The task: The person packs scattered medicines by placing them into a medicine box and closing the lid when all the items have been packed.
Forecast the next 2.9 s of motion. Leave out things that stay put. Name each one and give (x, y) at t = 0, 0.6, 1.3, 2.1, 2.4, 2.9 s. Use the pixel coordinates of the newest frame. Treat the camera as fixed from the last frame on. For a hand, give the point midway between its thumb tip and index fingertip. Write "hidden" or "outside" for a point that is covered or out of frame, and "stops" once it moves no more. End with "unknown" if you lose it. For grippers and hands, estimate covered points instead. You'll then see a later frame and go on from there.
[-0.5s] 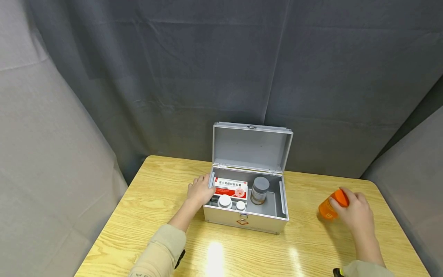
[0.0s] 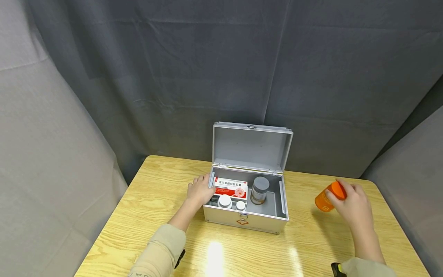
orange pill bottle: (330, 196) (322, 190) (307, 184) (286, 183) (280, 186) (271, 193)
right hand: (336, 185) (327, 178) (313, 172) (291, 172) (284, 175) (274, 182)

